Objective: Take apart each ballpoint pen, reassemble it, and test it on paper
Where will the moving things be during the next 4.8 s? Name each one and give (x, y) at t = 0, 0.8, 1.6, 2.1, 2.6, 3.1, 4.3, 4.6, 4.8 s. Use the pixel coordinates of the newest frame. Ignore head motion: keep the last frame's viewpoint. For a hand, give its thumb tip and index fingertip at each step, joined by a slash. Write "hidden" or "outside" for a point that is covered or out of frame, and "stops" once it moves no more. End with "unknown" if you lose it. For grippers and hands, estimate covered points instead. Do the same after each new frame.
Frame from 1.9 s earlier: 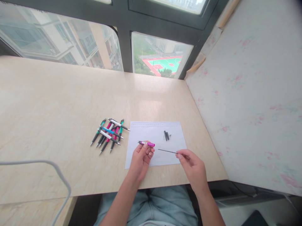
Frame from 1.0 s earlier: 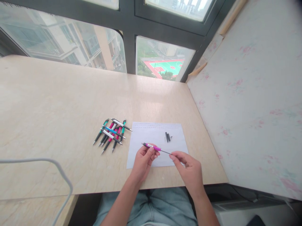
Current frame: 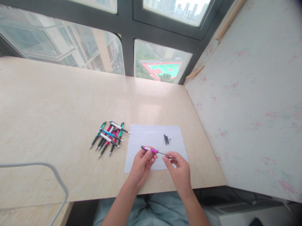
small pen spring: hidden hidden hidden hidden hidden (173, 152) (168, 152) stops
right hand: (165, 158)/(165, 156) (166, 143)/(163, 143) (174, 151)/(174, 157) (165, 146)/(162, 144) (167, 150)/(165, 149) (176, 154)/(174, 153) (170, 154)/(167, 154) (168, 155)/(166, 153) (169, 154)/(168, 149)

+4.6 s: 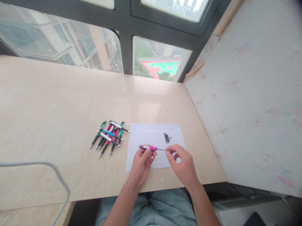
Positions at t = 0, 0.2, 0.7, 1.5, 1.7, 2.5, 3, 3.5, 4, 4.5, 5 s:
black lower pen barrel: (166, 138) (166, 138) (166, 138) (173, 147) (177, 152) (177, 151) (173, 152) (165, 151) (166, 153) stops
left hand: (151, 148)/(151, 148) (150, 149)/(151, 147) (150, 148)/(151, 147) (151, 148)/(152, 148) (151, 148)/(151, 147) (150, 148)/(151, 147) (151, 149)/(152, 148) (153, 150)/(154, 149) (155, 151)/(155, 150) stops
right hand: (169, 154)/(166, 151) (170, 152)/(169, 147) (167, 142)/(167, 144) (176, 153)/(176, 151) (184, 155)/(181, 153) (184, 155)/(181, 153) (180, 155)/(177, 154) (173, 154)/(169, 153) (172, 153)/(170, 160) (171, 153)/(169, 156) (171, 155)/(171, 165)

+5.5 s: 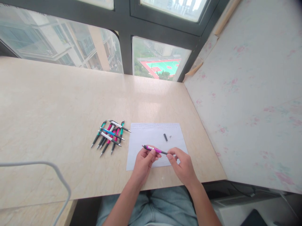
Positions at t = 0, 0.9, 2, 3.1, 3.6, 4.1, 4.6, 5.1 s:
black rubber pen grip: (166, 137) (166, 137) (170, 150) (163, 148) (162, 147) (164, 148) stops
silver pen tip cone: (170, 136) (170, 136) (170, 136) (170, 136) (173, 147) (171, 148) stops
left hand: (156, 150)/(156, 150) (151, 147)/(151, 146) (152, 148)/(151, 144) (153, 148)/(151, 146) (151, 147)/(150, 145) (152, 148)/(151, 146) stops
right hand: (169, 154)/(169, 160) (166, 140)/(166, 139) (174, 153)/(172, 151) (171, 139)/(168, 136) (174, 149)/(173, 147) (173, 151)/(171, 149) (173, 150)/(170, 151) (172, 149)/(172, 156)

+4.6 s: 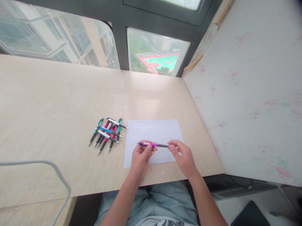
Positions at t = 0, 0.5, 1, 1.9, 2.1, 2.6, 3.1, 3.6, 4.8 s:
purple pen body: (149, 144) (149, 145) (150, 145) (164, 144) (177, 139) (188, 135) (189, 136) (188, 135) (196, 124)
black rubber pen grip: (162, 146) (162, 146) (163, 147) (159, 158) (169, 151) (179, 144) (180, 144) (179, 144) (189, 130)
silver pen tip cone: (169, 146) (168, 147) (169, 148) (156, 166) (166, 157) (174, 149) (176, 149) (174, 149) (185, 134)
left hand: (151, 145)/(150, 143) (152, 145)/(151, 144) (153, 146)/(152, 144) (156, 149)/(157, 142) (147, 147)/(148, 143) (148, 148)/(150, 146) stops
right hand: (171, 146)/(168, 148) (170, 146)/(170, 153) (170, 145)/(172, 156) (165, 147)/(165, 141) (179, 140)/(183, 130) (190, 137)/(194, 129) (192, 137)/(196, 128) (190, 137)/(194, 128) (198, 122)/(196, 122)

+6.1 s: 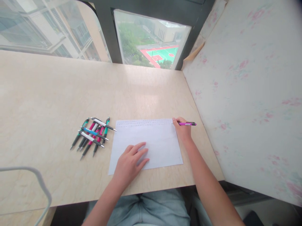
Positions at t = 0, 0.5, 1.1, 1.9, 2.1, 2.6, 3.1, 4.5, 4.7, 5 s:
purple pen body: (186, 124) (186, 124) (186, 124) (186, 134) (179, 137) (168, 146) (172, 148) (204, 135) (202, 135) (204, 134)
black rubber pen grip: hidden hidden hidden (180, 149) (178, 156) (172, 170) (166, 171) hidden hidden hidden
silver pen tip cone: hidden hidden hidden (178, 154) (178, 164) (175, 179) (164, 181) hidden hidden hidden
right hand: (174, 119)/(176, 126) (174, 119)/(176, 126) (175, 119)/(178, 127) (177, 135)/(181, 127) (176, 139)/(173, 136) (166, 150)/(167, 143) (168, 151)/(170, 139) (203, 137)/(203, 136) (202, 139)/(202, 139) (206, 138)/(207, 139)

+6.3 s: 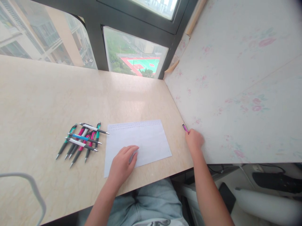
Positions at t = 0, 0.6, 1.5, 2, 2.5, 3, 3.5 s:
left hand: (136, 154)/(139, 149) (136, 155)/(139, 149) (136, 155)/(139, 151) (136, 155)/(139, 151) (133, 156)/(139, 151) (98, 140)/(103, 133) (101, 134)/(107, 132)
right hand: (187, 133)/(189, 135) (188, 133)/(189, 134) (190, 133)/(190, 134) (190, 134)/(191, 133) (165, 141)/(163, 139) (152, 147)/(149, 146) (150, 148)/(148, 147)

